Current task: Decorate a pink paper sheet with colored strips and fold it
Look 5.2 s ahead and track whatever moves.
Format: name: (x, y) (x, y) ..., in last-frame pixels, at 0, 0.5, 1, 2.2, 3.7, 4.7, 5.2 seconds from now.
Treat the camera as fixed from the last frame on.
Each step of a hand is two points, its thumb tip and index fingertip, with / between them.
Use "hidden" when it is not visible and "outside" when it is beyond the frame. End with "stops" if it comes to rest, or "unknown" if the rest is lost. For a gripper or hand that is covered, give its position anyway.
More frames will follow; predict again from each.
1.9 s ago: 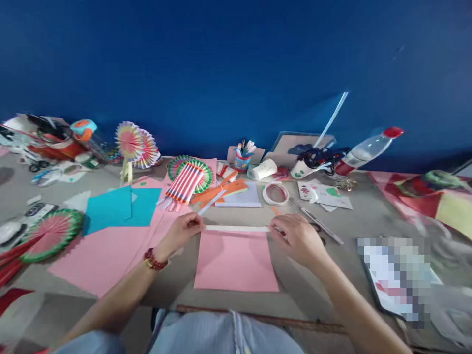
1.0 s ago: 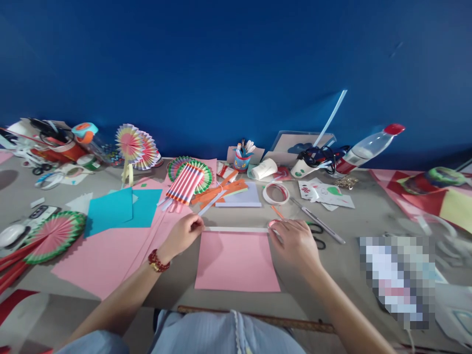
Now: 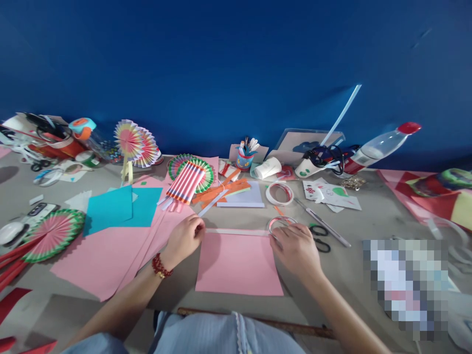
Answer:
left hand: (200, 229)/(202, 232) (200, 229)/(202, 232) (200, 230)/(203, 232) (202, 229)/(203, 232) (202, 229)/(203, 232) (222, 269)/(229, 236) (253, 259)/(263, 242)

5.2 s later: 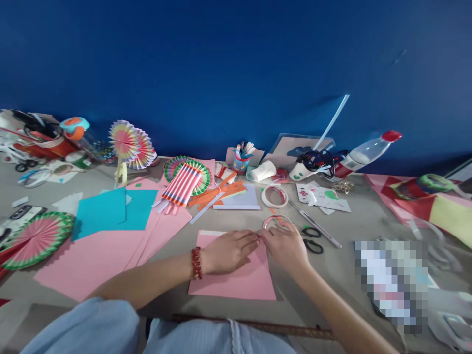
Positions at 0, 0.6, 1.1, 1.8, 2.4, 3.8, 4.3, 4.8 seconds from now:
pink paper sheet: (233, 274) (233, 273) (233, 272) (234, 268) (234, 268) (234, 268) (234, 268) (230, 264)
white double-sided tape roll: (277, 225) (279, 228) (279, 230) (282, 233) (290, 243) hidden (294, 317) (293, 296)
left hand: (249, 261)/(258, 244) (252, 260)/(261, 246) (254, 263)/(258, 247) (260, 274)/(264, 243) (257, 273)/(265, 246) (192, 257)/(188, 261) (189, 269)/(187, 275) (189, 274)/(187, 280)
right hand: (267, 236)/(266, 238) (273, 237)/(272, 235) (275, 238)/(274, 240) (274, 241)/(275, 248) (290, 255)/(290, 254) (289, 286)/(279, 285) (282, 294)/(266, 287) unknown

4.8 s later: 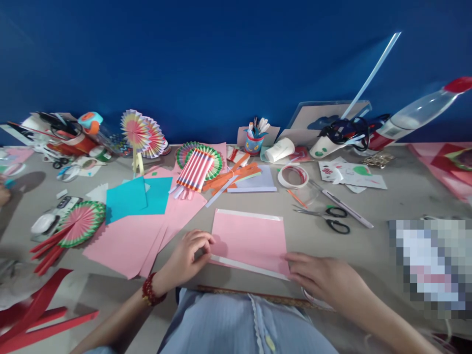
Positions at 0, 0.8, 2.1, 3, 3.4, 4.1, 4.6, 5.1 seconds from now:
pink paper sheet: (249, 242) (248, 215) stops
white double-sided tape roll: (316, 275) (315, 250) (310, 250) (308, 251) hidden hidden hidden hidden
left hand: (209, 252)/(208, 257) (213, 231)/(212, 235) (214, 232)/(214, 236) (212, 233)/(213, 236) (212, 233)/(214, 236) (212, 234)/(213, 235) (211, 233)/(217, 227) (238, 269)/(248, 234)

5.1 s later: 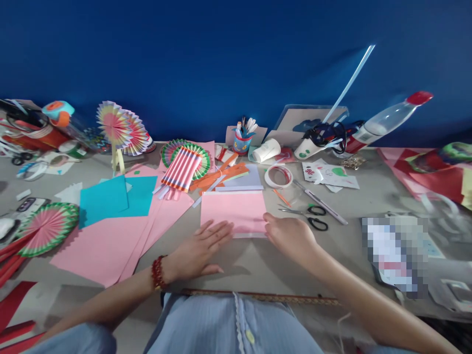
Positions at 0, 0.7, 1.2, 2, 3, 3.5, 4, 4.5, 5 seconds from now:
pink paper sheet: (233, 212) (233, 212) (233, 212) (233, 212) (233, 212) (233, 212) (233, 212) (233, 232) (239, 244)
white double-sided tape roll: hidden hidden (298, 250) (299, 242) (306, 243) (305, 243) (347, 247) (291, 227) (279, 219)
left hand: (224, 270)/(235, 234) (256, 255)/(265, 244) (256, 255)/(265, 243) (258, 265)/(267, 244) (258, 265)/(268, 242) (258, 270)/(268, 242) (258, 270)/(270, 241) (260, 287)/(274, 270) (237, 260)/(240, 222)
right hand: (275, 231)/(274, 230) (277, 231)/(274, 233) (284, 230)/(288, 232) (286, 232)/(293, 234) (293, 248)/(295, 250) (293, 251)/(297, 254) (334, 255)/(336, 256) (295, 241)/(293, 241) (287, 229)/(285, 234)

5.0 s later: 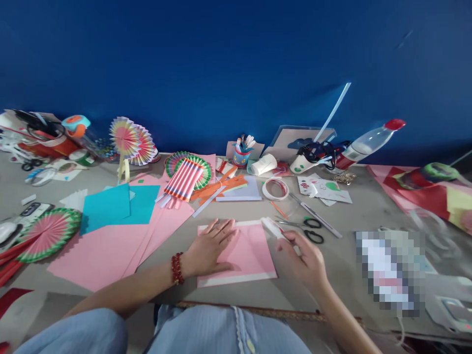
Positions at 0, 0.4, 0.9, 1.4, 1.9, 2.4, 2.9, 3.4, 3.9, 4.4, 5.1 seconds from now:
white double-sided tape roll: (275, 229) (252, 217) (261, 215) (273, 214) (260, 220) (249, 243) (299, 243) (300, 242) (309, 235) stops
left hand: (235, 271)/(238, 232) (225, 261)/(228, 227) (207, 265)/(206, 228) (216, 277)/(221, 231) (227, 242)/(231, 216) (240, 240)/(246, 223) (211, 226)/(217, 220) (210, 230)/(215, 219) (216, 235)/(218, 222) (211, 226)/(209, 222) (210, 225)/(215, 222)
right hand: (283, 239)/(281, 244) (258, 221)/(258, 231) (268, 221)/(266, 230) (282, 222)/(278, 230) (264, 235)/(263, 240) (251, 266)/(249, 265) (297, 257)/(292, 252) (289, 243)/(288, 226) (251, 230)/(245, 217) (242, 227)/(238, 221) (239, 229)/(234, 221)

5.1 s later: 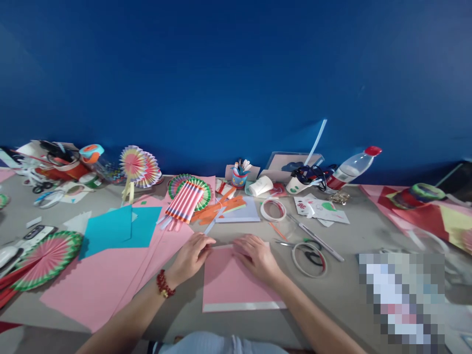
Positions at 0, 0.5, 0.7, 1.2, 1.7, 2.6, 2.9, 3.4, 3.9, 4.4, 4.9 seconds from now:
pink paper sheet: (240, 279) (244, 285) (248, 280) (250, 275) (247, 282) (244, 276) (244, 276) (242, 275) (242, 278) (233, 254) (233, 251)
left hand: (210, 248)/(215, 245) (212, 245)/(210, 252) (213, 245)/(211, 252) (220, 247)/(218, 253) (219, 248)/(217, 254) (218, 249)/(218, 256) (218, 249)/(218, 255) (216, 248)/(219, 250) (219, 245)/(219, 252) (205, 232)/(205, 238) (203, 228)/(201, 234)
right hand: (238, 252)/(233, 243) (244, 249)/(235, 242) (246, 248)/(239, 242) (246, 249)/(239, 246) (231, 252)/(227, 250) (225, 249)/(222, 251) (226, 248)/(223, 251) (226, 246)/(223, 243) (224, 246)/(227, 250) (246, 235)/(248, 238) (260, 226)/(270, 234)

